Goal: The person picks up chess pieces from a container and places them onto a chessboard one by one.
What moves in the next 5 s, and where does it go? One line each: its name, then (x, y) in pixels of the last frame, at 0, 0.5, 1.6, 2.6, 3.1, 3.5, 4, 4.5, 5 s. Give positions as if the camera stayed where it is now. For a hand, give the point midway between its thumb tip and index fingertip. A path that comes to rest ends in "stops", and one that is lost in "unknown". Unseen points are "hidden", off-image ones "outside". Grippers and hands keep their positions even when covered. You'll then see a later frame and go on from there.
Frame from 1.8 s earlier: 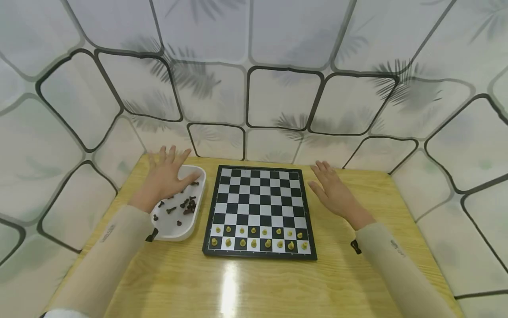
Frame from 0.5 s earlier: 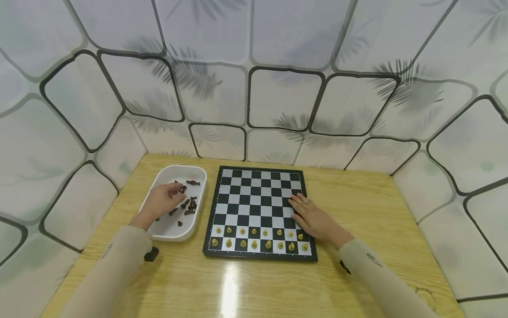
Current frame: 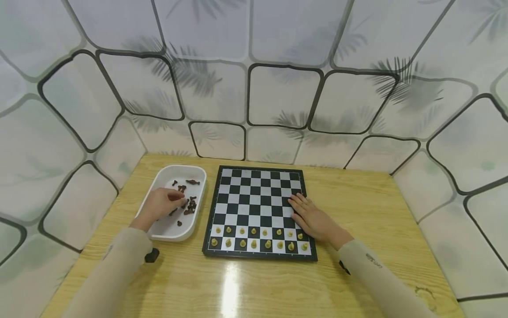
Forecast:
dark brown chess piece: (185, 204) (185, 203) (191, 183) (221, 170) (237, 166) (245, 166) (251, 168) (257, 172) (257, 172)
left hand: (185, 197) (185, 205) (194, 185) (225, 172) (240, 168) (249, 168) (255, 170) stops

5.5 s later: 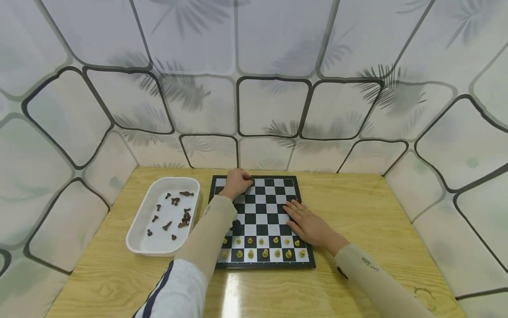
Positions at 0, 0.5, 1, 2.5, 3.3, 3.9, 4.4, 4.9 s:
left hand: (252, 179) (252, 180) (247, 175) (182, 192) (188, 211) stops

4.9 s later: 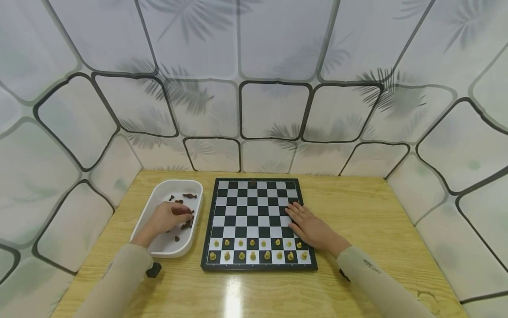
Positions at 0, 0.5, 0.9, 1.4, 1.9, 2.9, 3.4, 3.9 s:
dark brown chess piece: (190, 213) (188, 201) (189, 191) (200, 184) (211, 181) (233, 178) (247, 177) (254, 175)
left hand: (193, 214) (190, 202) (193, 195) (203, 187) (216, 184) (237, 181) (252, 179) (258, 177)

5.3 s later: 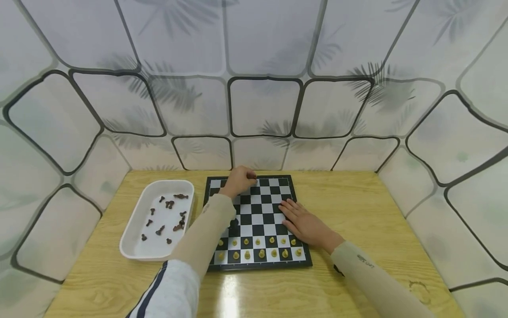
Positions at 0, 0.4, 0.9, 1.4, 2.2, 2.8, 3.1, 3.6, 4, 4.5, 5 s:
left hand: (257, 179) (256, 179) (256, 180) (256, 180) (247, 168) (221, 166) (208, 168) (188, 176) (179, 186) (177, 194) (179, 196)

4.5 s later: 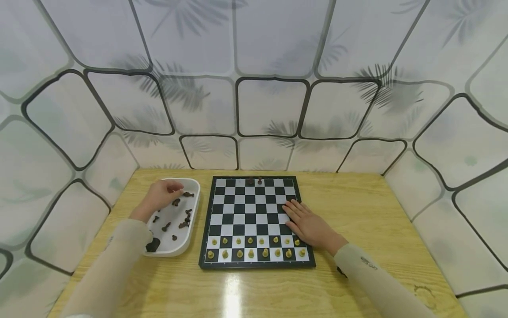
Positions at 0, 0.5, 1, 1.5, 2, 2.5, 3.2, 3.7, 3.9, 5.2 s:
dark brown chess piece: (187, 194) (187, 194) (188, 195) (186, 195) (185, 195) (184, 195) (186, 190) (186, 181) (189, 177) (211, 171)
left hand: (184, 188) (185, 191) (189, 195) (189, 197) (188, 199) (187, 199) (189, 192) (189, 183) (194, 179) (215, 171)

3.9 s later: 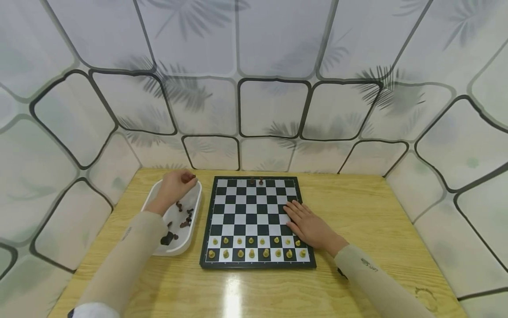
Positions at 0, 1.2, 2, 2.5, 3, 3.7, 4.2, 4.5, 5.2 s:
dark brown chess piece: (191, 177) (213, 171) (219, 177) (218, 179) stops
left hand: (195, 179) (217, 171) (222, 178) (222, 180) (223, 181) (223, 181) (223, 181) (223, 181) (220, 174)

